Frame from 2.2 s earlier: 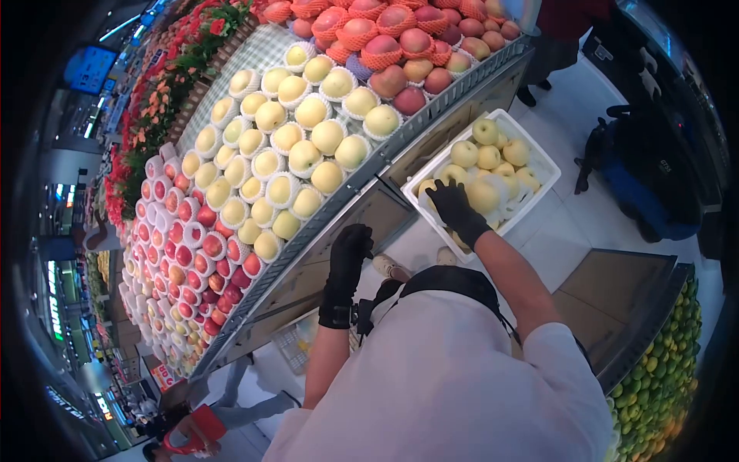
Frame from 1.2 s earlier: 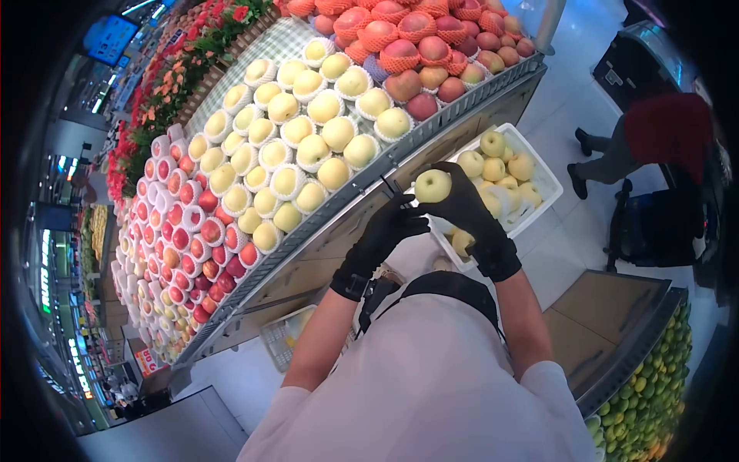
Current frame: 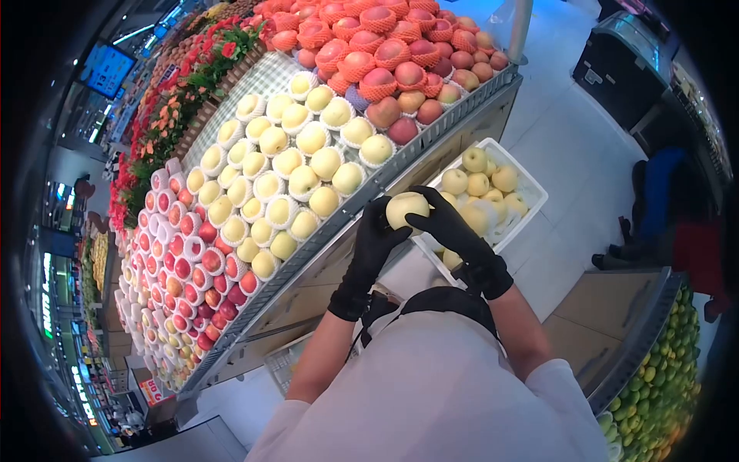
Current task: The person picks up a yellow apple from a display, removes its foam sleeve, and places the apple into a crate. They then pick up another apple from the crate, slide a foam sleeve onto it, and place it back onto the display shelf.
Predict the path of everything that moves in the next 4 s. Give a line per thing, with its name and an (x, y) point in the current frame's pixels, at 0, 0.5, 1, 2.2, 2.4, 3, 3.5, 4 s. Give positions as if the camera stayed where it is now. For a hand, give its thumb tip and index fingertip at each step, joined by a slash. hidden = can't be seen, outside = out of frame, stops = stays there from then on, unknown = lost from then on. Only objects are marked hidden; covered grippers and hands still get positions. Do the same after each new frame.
yellow apple: (408, 213) (412, 215) (424, 215) (411, 213) (402, 212) (413, 208) (403, 215) (361, 225)
left hand: (410, 230)/(390, 199) (401, 229)/(397, 203) (433, 240)/(413, 198) (399, 223)/(391, 202) (384, 221)/(388, 206) (401, 226)/(394, 201) (403, 216)/(403, 199) (388, 232)/(363, 213)
right hand: (407, 218)/(409, 189) (419, 230)/(423, 194) (420, 234)/(431, 197) (431, 217)/(421, 201) (423, 216)/(416, 198) (413, 223)/(422, 189) (418, 236)/(422, 195) (486, 220)/(486, 224)

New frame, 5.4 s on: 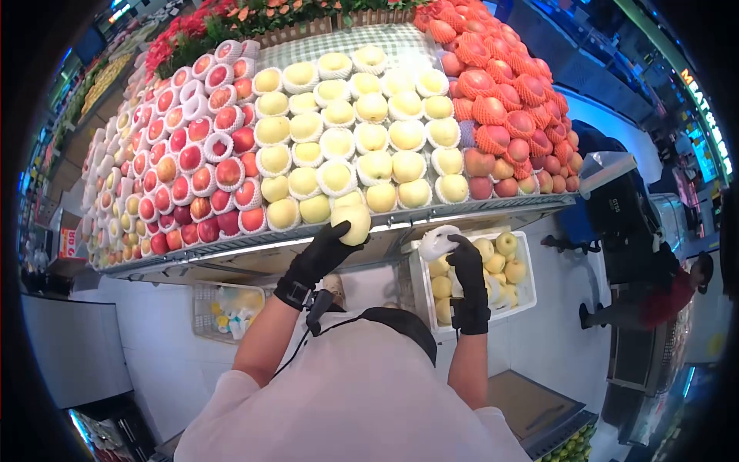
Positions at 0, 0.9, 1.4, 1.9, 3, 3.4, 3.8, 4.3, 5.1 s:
yellow apple: (351, 223) (286, 179) (285, 171) (267, 163) (296, 151) (296, 152) (292, 147) (275, 151) (270, 155)
white foam sleeve: (436, 243) (243, 139) (211, 126) (184, 131) (213, 129) (207, 127) (204, 123) (190, 130) (186, 138)
left hand: (343, 221)/(358, 214) (278, 187)/(297, 172) (281, 176)/(292, 160) (278, 169)/(277, 156) (283, 164)/(283, 150) (282, 160)/(281, 139) (273, 161)/(265, 140) (263, 158)/(272, 143) (270, 170)/(265, 140)
right hand: (450, 256)/(449, 239) (322, 181)/(325, 149) (296, 174)/(289, 145) (282, 172)/(271, 141) (286, 173)/(303, 133) (285, 165)/(306, 127) (285, 161)/(312, 122) (264, 165)/(288, 127) (275, 162)/(286, 132)

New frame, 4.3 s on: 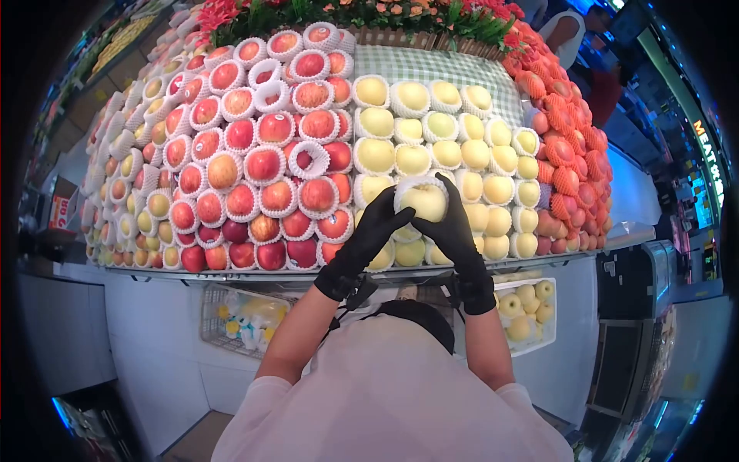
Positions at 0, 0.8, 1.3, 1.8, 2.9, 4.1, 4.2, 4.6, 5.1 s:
yellow apple: (423, 203) (415, 206) (414, 209) (413, 205) (393, 199) (441, 199) (443, 198) (453, 199) (499, 193)
white foam sleeve: (421, 193) (415, 195) (414, 203) (415, 204) (388, 202) (442, 200) (444, 199) (454, 199) (497, 187)
left hand: (412, 210)/(413, 189) (420, 228)/(405, 183) (418, 221)/(407, 186) (410, 205)/(407, 185) (402, 214)/(400, 184) (450, 236)/(423, 174) (453, 231)/(426, 170) (460, 223)/(446, 174) (491, 222)/(502, 179)
right hand: (411, 218)/(437, 176) (423, 218)/(433, 182) (433, 208)/(435, 191) (443, 210)/(440, 195) (433, 218)/(432, 191) (461, 207)/(452, 186) (464, 207)/(455, 185) (471, 204)/(475, 184) (484, 208)/(506, 176)

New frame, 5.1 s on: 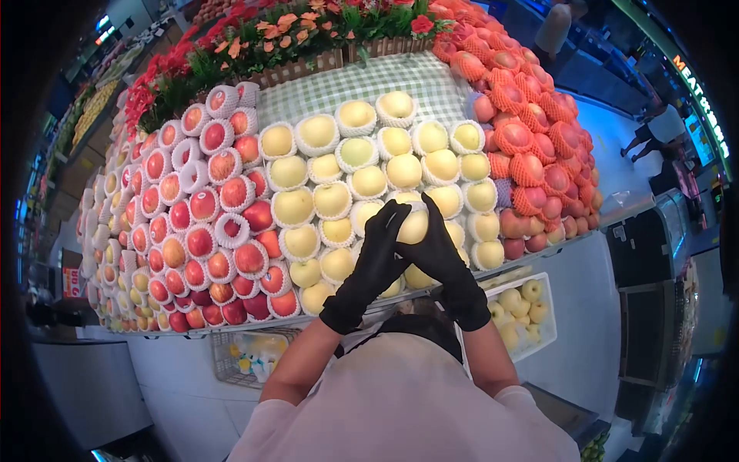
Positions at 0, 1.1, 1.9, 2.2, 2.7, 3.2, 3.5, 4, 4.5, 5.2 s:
yellow apple: (411, 223) (434, 93) (433, 102) stops
white foam sleeve: (410, 216) (433, 93) (432, 105) stops
left hand: (411, 256)/(406, 210) (374, 251)/(347, 221) (354, 246)/(337, 226) (336, 249)/(336, 259) (321, 255)/(320, 266) (316, 263)/(316, 260) (331, 271)/(334, 267) (389, 290)/(389, 288) (449, 321)/(445, 323) (473, 327)/(465, 334)
right hand: (393, 247)/(424, 197) (423, 105)/(443, 79) (451, 108)/(451, 93) (473, 142)/(471, 142) (446, 234)/(449, 240) (447, 273)/(444, 271) (447, 286)/(443, 285) (489, 314)/(486, 303) (522, 358)/(518, 353) (536, 338)/(535, 338)

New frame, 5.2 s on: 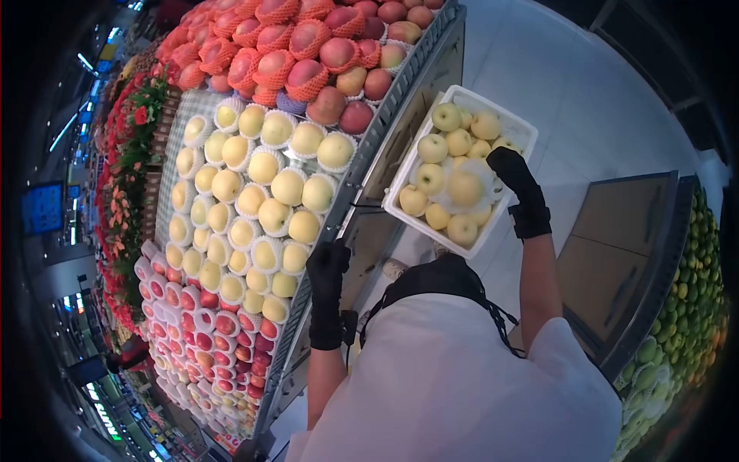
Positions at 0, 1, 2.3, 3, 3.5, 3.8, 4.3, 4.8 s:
yellow apple: (446, 117) (442, 114) (303, 287) (276, 313) (275, 329) (282, 316) (322, 275) (370, 257)
left hand: (340, 242)/(344, 254) (330, 268)/(333, 268) (298, 298)/(300, 270) (272, 325)/(278, 301) (272, 337)/(274, 314) (271, 331)/(283, 300) (308, 298)/(315, 269) (392, 275)/(374, 245)
right hand: (490, 161)/(490, 161) (439, 125)/(440, 99) (307, 312)/(293, 267) (286, 328)/(265, 295) (281, 349)/(262, 313) (294, 332)/(278, 295) (328, 297)/(322, 239) (376, 297)/(355, 231)

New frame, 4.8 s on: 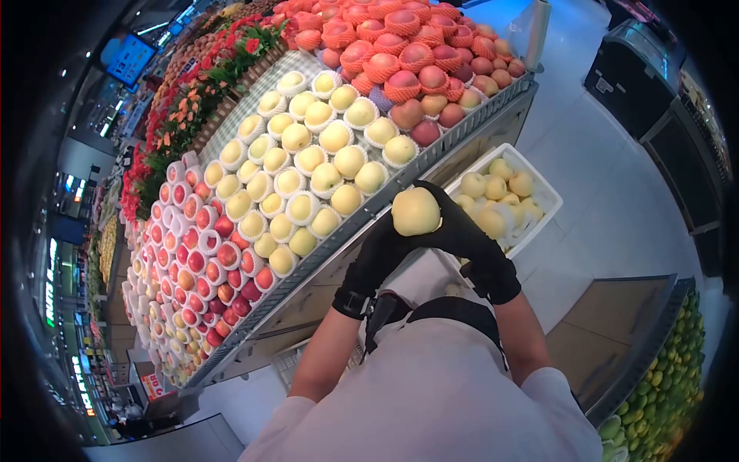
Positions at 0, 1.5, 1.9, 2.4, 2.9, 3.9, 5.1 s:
yellow apple: (416, 213) (432, 210) (437, 215) (434, 223) (397, 233) (391, 239) (396, 224)
white foam sleeve: hidden (510, 215) (510, 215) (510, 215) (510, 215) (511, 208) (477, 185)
left hand: (424, 237)/(419, 210) (444, 225)/(424, 194) (453, 242)/(438, 199) (451, 237)/(439, 216) (379, 222)/(404, 222) (370, 226)/(398, 225) (390, 233)/(399, 211)
right hand: (408, 245)/(413, 188) (436, 236)/(439, 190) (448, 235)/(450, 201) (497, 232)/(499, 218) (513, 227)/(517, 215) (511, 202)/(513, 200) (490, 178)/(486, 177)

